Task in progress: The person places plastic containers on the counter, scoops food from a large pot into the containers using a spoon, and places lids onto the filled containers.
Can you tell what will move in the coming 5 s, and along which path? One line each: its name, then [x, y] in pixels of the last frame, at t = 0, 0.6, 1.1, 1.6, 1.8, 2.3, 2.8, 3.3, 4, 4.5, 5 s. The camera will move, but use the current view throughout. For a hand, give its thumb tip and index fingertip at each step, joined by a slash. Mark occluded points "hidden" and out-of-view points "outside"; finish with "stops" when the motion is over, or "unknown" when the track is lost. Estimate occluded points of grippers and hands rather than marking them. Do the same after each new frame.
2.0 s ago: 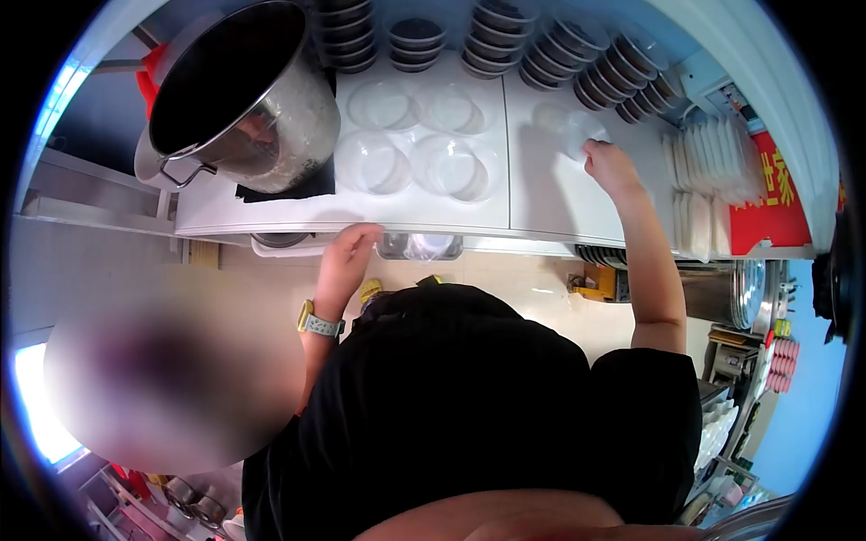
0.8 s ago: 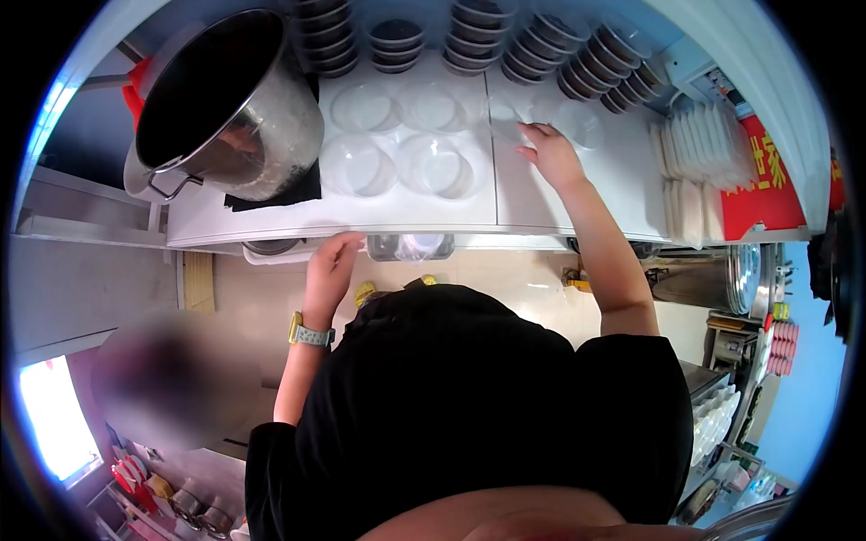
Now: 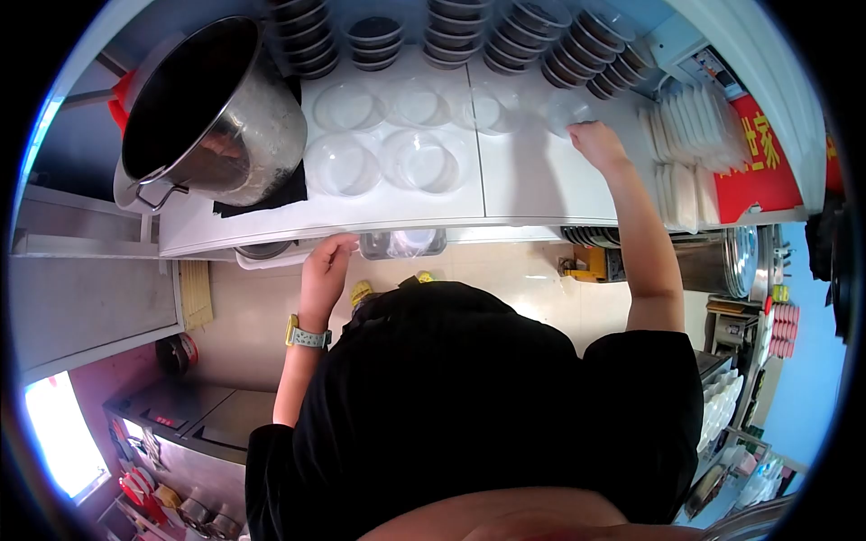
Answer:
clear plastic container: [570, 115] [577, 106] [491, 171] [482, 170] stops
clear plastic container: hidden hidden [565, 110] [570, 112] [568, 112] [552, 106] [539, 162] stops
long metal spoon: hidden hidden hidden hidden hidden hidden hidden hidden [177, 80] [148, 93] [140, 127]
left hand: [346, 248]/[353, 239] [344, 243]/[353, 235] [349, 239]/[358, 232] [348, 243]/[356, 235] [346, 245]/[355, 237] [352, 241]/[360, 234] [345, 237]/[354, 230] [291, 244]/[303, 234] [159, 211]/[124, 196] [160, 208]/[136, 185] [154, 207]/[138, 184]
right hand: [577, 136]/[577, 136] [591, 128]/[588, 123] [525, 202]/[513, 188] [576, 133]/[577, 134] [579, 130]/[579, 131] [573, 125]/[569, 120] [588, 186]/[580, 179] [554, 168]/[546, 140] [156, 105]/[178, 95] [135, 97]/[148, 96] [120, 148]/[141, 148]

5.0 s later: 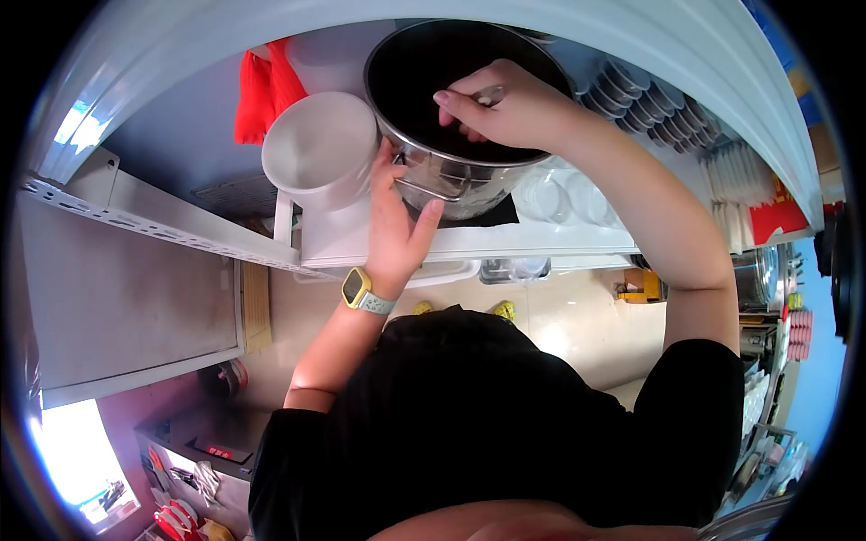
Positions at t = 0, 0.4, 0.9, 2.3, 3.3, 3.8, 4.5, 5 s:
long metal spoon: [484, 99] [528, 109] [537, 108] [623, 155] [604, 171] [606, 165] [615, 118] [579, 115]
left hand: [438, 200]/[403, 164] [440, 201]/[403, 164] [437, 199]/[408, 167] [430, 188]/[395, 163] [421, 187]/[391, 161] [422, 188]/[395, 163] [427, 189]/[401, 163] [432, 190]/[416, 168]
right hand: [434, 106]/[449, 121] [548, 60]/[536, 93] [629, 93]/[609, 101] [673, 162]/[658, 164] [615, 213]/[612, 202] [615, 202]/[612, 193] [693, 143]/[672, 135] [462, 120]/[458, 120]

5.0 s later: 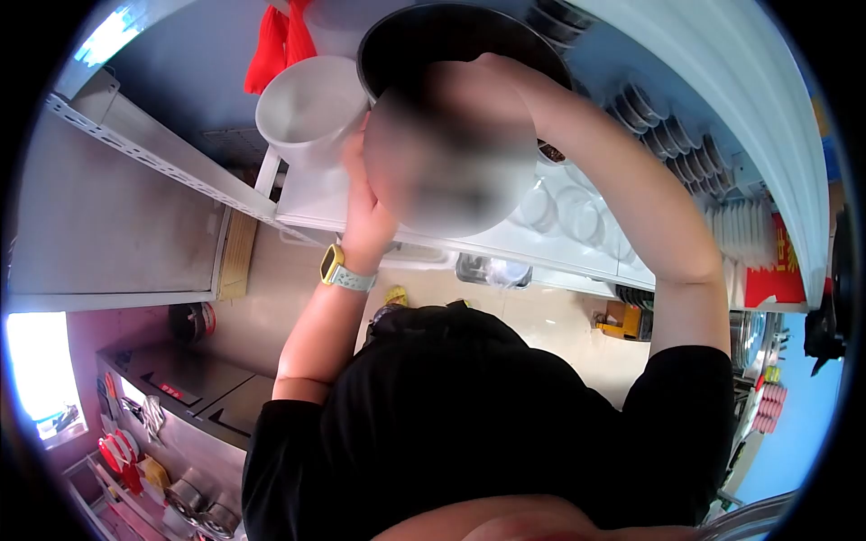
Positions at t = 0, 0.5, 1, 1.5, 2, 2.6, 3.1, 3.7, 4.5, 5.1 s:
long metal spoon: [568, 115] [506, 100] [528, 119] [555, 108] [613, 222] [574, 251] [575, 249] [577, 255] [579, 252] [602, 246]
left hand: [395, 163]/[384, 138] [393, 164]/[380, 135] [392, 164]/[377, 133] [391, 161]/[378, 134] [385, 159]/[370, 128] [546, 247]/[538, 187] [544, 236]/[534, 187] [547, 238]/[535, 187] [546, 239]/[537, 187] [479, 258]/[489, 229]
right hand: [444, 100]/[442, 100] [469, 99]/[465, 113] [622, 108]/[598, 115] [650, 128]/[629, 126] [651, 268]/[638, 258] [575, 300]/[575, 294] [571, 301]/[572, 295] [576, 307]/[575, 301] [578, 304]/[579, 298] [641, 289]/[627, 280]

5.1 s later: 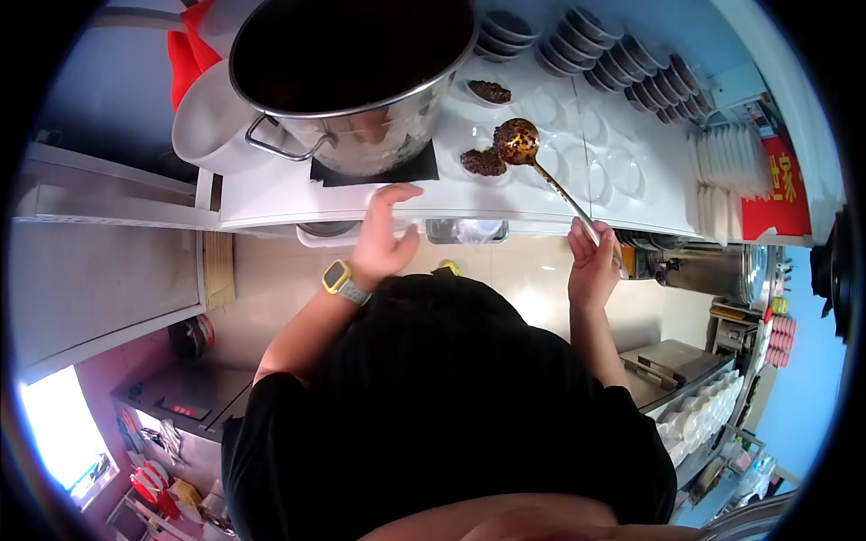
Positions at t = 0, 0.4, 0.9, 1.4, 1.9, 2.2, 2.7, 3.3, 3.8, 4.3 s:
long metal spoon: [558, 189] [556, 188] [530, 191] [523, 194] [526, 190] [557, 183] [568, 94] [312, 46] [355, 35] [402, 66]
left hand: [410, 227]/[411, 194] [364, 232]/[369, 221] [481, 206]/[457, 155] [495, 191]/[464, 134] [496, 188]/[466, 133] [492, 189]/[464, 137] [330, 210]/[315, 207] [342, 156]/[267, 123] stops
right hand: [611, 234]/[595, 225] [611, 229]/[594, 220] [536, 249]/[532, 240] [525, 253]/[520, 244] [529, 251]/[526, 244] [582, 255]/[569, 241] [662, 154]/[640, 138] [295, 60]/[296, 58] [308, 51]/[315, 67] [512, 25]/[485, 35]

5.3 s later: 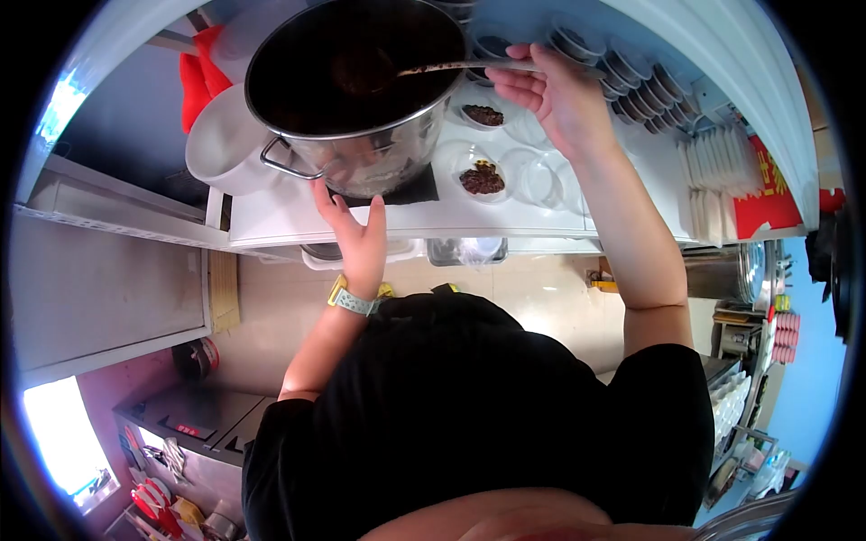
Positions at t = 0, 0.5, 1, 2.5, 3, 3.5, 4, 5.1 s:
long metal spoon: [447, 66] [609, 111] [581, 158] [605, 146] [457, 76] [342, 99] [410, 76] [496, 62]
left hand: [377, 199]/[322, 174] [412, 221]/[407, 212] [427, 217]/[429, 209] [415, 213]/[415, 206] [352, 219]/[320, 191] [372, 218]/[326, 180] unknown
right hand: [536, 46]/[508, 53] [676, 142]/[661, 135] [593, 200]/[588, 190] [637, 179]/[624, 170] [537, 77]/[509, 75] [327, 116]/[327, 116] [395, 48]/[394, 73] [611, 66]/[591, 69]

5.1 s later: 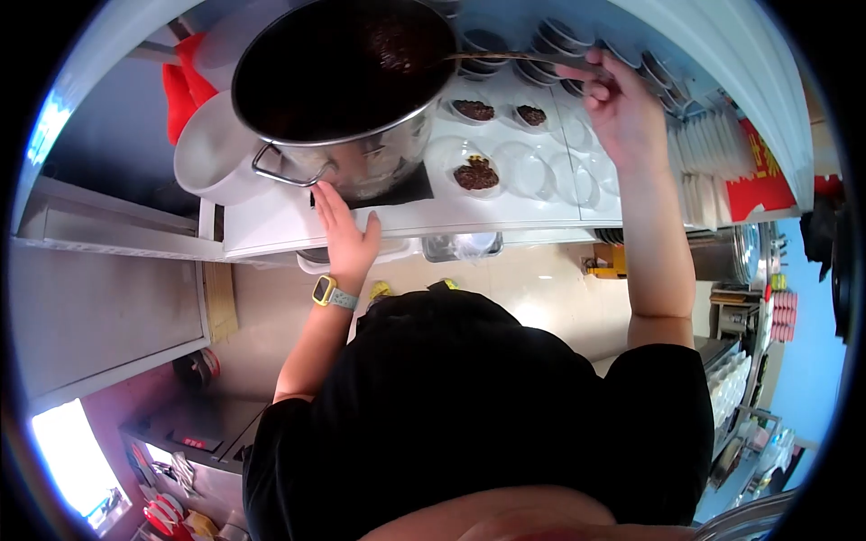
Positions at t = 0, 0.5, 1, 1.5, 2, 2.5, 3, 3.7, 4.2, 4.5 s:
long metal spoon: [487, 57] [598, 201] [582, 217] [583, 217] [588, 212] [593, 211] [601, 207] [615, 195] [556, 197] [528, 204]
right hand: [604, 58]/[584, 61] [643, 229]/[629, 226] [594, 255]/[589, 251] [593, 255]/[589, 249] [596, 250]/[593, 244] [599, 250]/[597, 243] [625, 239]/[615, 230] [651, 225]/[640, 219] [578, 243]/[572, 236] [540, 252]/[536, 248]

